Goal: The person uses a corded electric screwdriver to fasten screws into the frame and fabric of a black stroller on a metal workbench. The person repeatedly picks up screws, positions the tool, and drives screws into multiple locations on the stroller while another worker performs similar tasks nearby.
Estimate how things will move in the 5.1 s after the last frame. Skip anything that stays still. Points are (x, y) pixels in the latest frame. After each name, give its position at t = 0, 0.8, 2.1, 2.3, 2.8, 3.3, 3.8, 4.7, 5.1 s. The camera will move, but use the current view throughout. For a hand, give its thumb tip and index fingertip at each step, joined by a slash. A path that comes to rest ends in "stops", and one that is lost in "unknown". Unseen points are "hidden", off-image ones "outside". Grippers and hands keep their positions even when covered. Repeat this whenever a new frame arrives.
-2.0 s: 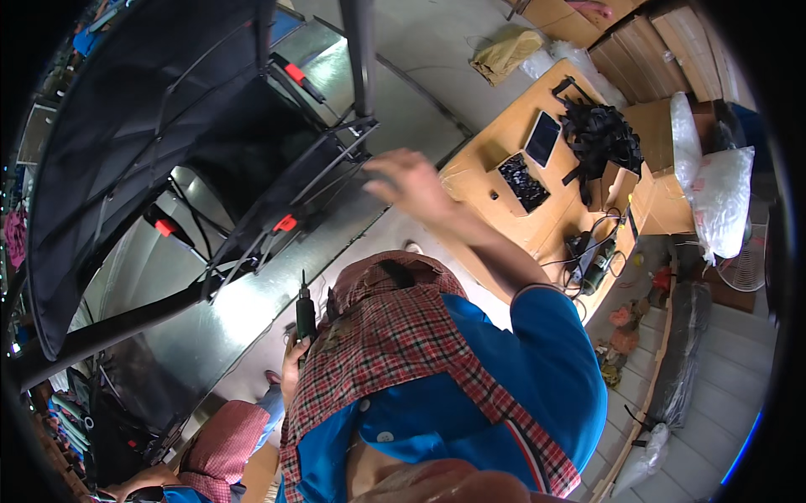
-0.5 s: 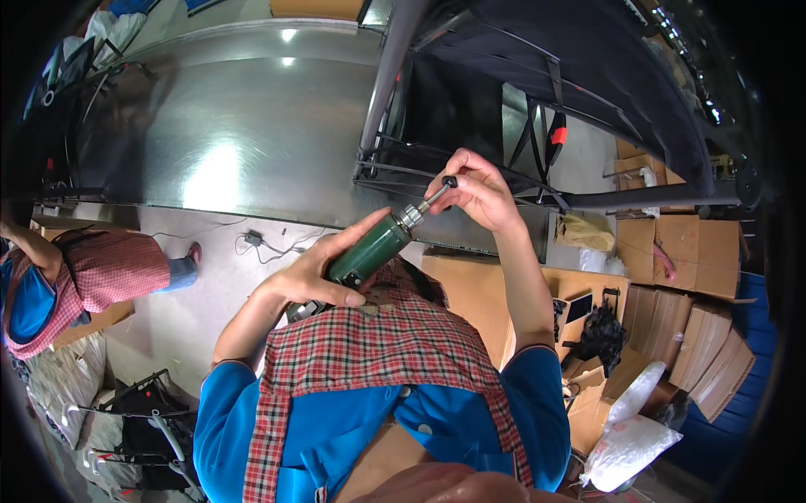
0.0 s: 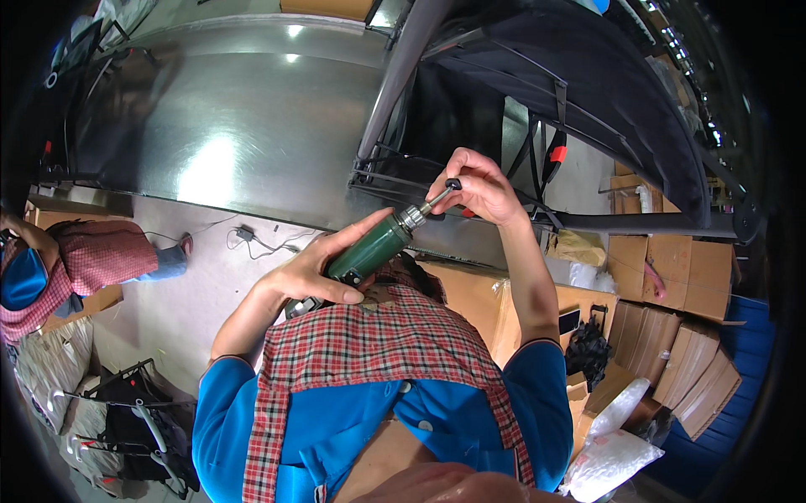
green corded electric screwdriver: (370, 250) (354, 230) (363, 224) (364, 227) (366, 229) (356, 227) (326, 248) (439, 331) (459, 347)
screw with black plastic cap: (453, 184) (427, 140) (425, 134) (427, 138) (430, 139) hidden hidden hidden hidden
left hand: (358, 302)/(386, 212) (338, 277)/(372, 184) (361, 272)/(373, 178) (359, 275)/(375, 181) (364, 275)/(376, 182) (347, 276)/(362, 176) (317, 291)/(334, 204) (436, 356)/(442, 304) (456, 373)/(458, 319)
right hand: (458, 174)/(452, 175) (441, 122)/(426, 131) (424, 122)/(424, 135) (426, 125)/(428, 139) (434, 124)/(426, 139) (420, 88)/(408, 103) (429, 204)/(423, 214) (539, 327)/(544, 319) (536, 325)/(541, 323)

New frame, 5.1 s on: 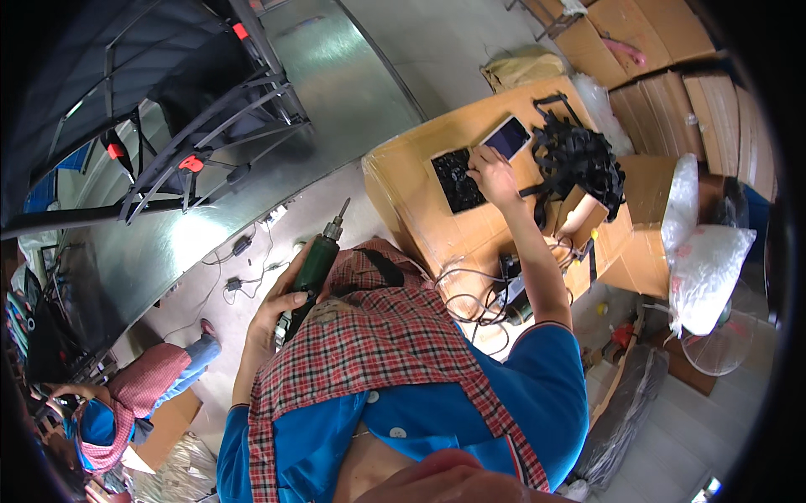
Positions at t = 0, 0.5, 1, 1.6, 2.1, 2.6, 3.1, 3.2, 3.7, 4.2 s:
green corded electric screwdriver: (315, 269) (231, 237) (151, 251) (146, 254) (146, 232) (143, 205) (144, 194) (144, 195) (147, 186) (147, 180)
screw with black plastic cap: hidden (263, 110) (151, 158) (126, 170) (121, 149) hidden hidden hidden hidden hidden
left hand: (305, 302)/(315, 240) (240, 282)/(228, 190) (161, 286)/(150, 213) (144, 302)/(145, 216) (144, 269)/(142, 196) (154, 200)/(133, 192) (154, 186)/(135, 184) (154, 185)/(135, 183) (162, 182)/(136, 180) (159, 175)/(136, 172)
right hand: (471, 172)/(473, 165) (266, 120)/(266, 104) (160, 158)/(145, 153) (120, 151)/(156, 133) (130, 141)/(146, 134) (133, 138)/(135, 134) (134, 135)/(136, 132) (135, 134)/(136, 131) (134, 133)/(134, 129) (135, 126)/(135, 123)

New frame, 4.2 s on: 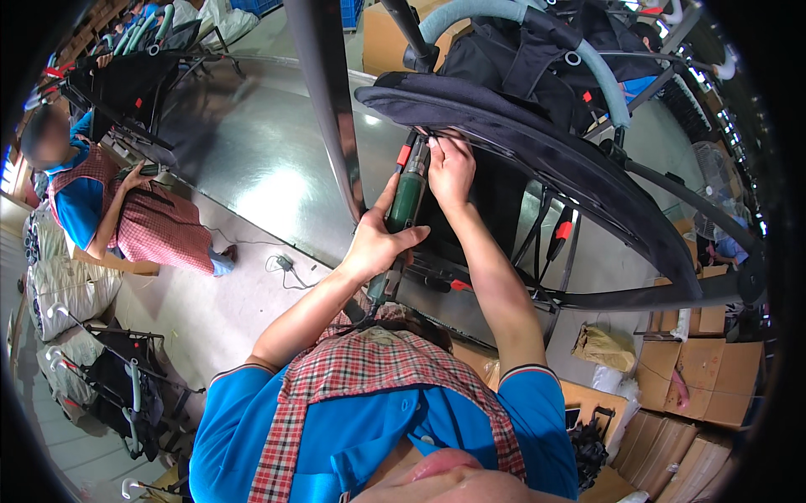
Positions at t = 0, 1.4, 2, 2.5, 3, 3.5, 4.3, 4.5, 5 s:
green corded electric screwdriver: (404, 207) (404, 331) (442, 364) (430, 355) (425, 352) (417, 342) (413, 310) (421, 319) (425, 298)
screw with black plastic cap: hidden hidden hidden hidden hidden (521, 321) (497, 260) (520, 269) (515, 236)
left hand: (425, 232)/(398, 178) (398, 356)/(428, 313) (447, 387)/(459, 344) (426, 374)/(444, 335) (424, 371)/(441, 331) (409, 372)/(433, 320) (399, 356)/(438, 275) (388, 346)/(457, 281) (388, 331)/(455, 257)
right hand: (432, 140)/(433, 136) (527, 393)/(529, 391) (518, 421)/(524, 422) (517, 431)/(520, 428) (510, 419)/(515, 420) (516, 327)/(523, 324) (499, 264)/(507, 256) (517, 273)/(526, 268) (632, 295)/(601, 247)

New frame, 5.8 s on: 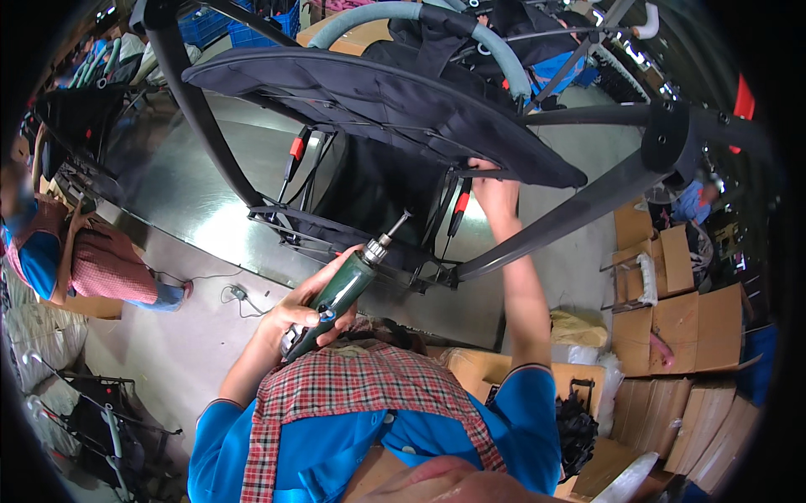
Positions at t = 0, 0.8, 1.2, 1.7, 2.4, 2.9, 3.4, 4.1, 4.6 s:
green corded electric screwdriver: (341, 288) (389, 250) (402, 249) (417, 231) (421, 228) (422, 228) (421, 229) (430, 225) (215, 273)
screw with black plastic cap: (407, 214) (449, 198) hidden hidden hidden hidden hidden hidden hidden
left hand: (317, 322)/(360, 247) (394, 287)/(399, 216) (411, 283)/(414, 216) (434, 265)/(422, 204) (436, 257)/(425, 201) (436, 259)/(423, 203) (437, 257)/(424, 201) (441, 249)/(434, 202) (206, 278)/(233, 218)
right hand: (480, 170)/(475, 157) (462, 183)/(469, 173) (456, 179)/(461, 169) (453, 176)/(462, 178) (455, 189)/(463, 164) (463, 181)/(468, 167) (462, 181)/(467, 179) (468, 180)/(470, 172) (464, 199)/(467, 201)

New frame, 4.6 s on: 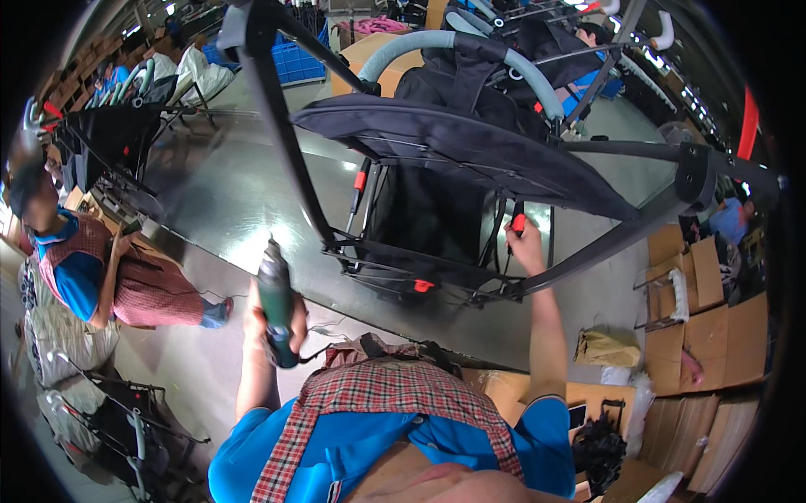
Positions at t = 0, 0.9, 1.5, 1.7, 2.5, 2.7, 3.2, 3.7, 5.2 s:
green corded electric screwdriver: (276, 299) (332, 230) (319, 355) (352, 361) (267, 318) (338, 340) (303, 273) (304, 268) (256, 273)
black stroller: (441, 170) (456, 201) (450, 224) stops
screw with black plastic cap: hidden hidden hidden hidden (550, 329) (455, 251) (404, 205) (390, 200) (305, 185)
left hand: (268, 304)/(292, 247) (373, 195)/(375, 202) (326, 338)/(330, 352) (364, 353)/(360, 360) (251, 345)/(281, 301) (316, 392)/(343, 285) (277, 317)/(333, 232) (262, 309)/(341, 230) (222, 318)/(270, 218)
right hand: (506, 226)/(509, 228) (525, 241)/(519, 237) (543, 424)/(546, 419) (529, 429)/(534, 428) (541, 333)/(553, 326) (457, 260)/(460, 245) (405, 215)/(405, 198) (397, 212)/(395, 182) (381, 143)/(397, 113)

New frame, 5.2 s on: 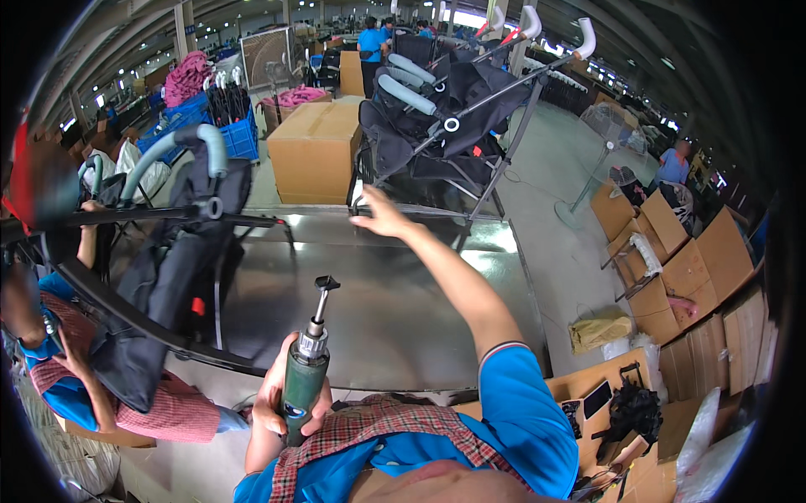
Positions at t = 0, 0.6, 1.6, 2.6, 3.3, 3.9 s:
green corded electric screwdriver: (304, 379) (370, 283) (277, 390) (359, 260) (372, 257) (344, 278)
black stroller: (435, 136) (449, 128) (410, 219) (467, 253) (477, 234) (457, 280)
screw with black plastic cap: (327, 282) (354, 216) (263, 282) (346, 214) (359, 203) (322, 229)
left hand: (283, 433)/(297, 322) (369, 308)/(382, 291) (264, 433)/(267, 347) (387, 264)/(382, 269) (388, 265)/(388, 269) (362, 281)/(360, 278)
right hand: (353, 220)/(359, 187) (512, 130)/(511, 139) (410, 300)/(425, 284) (557, 285)/(541, 287) (531, 266)/(524, 270) (629, 311)/(627, 302)

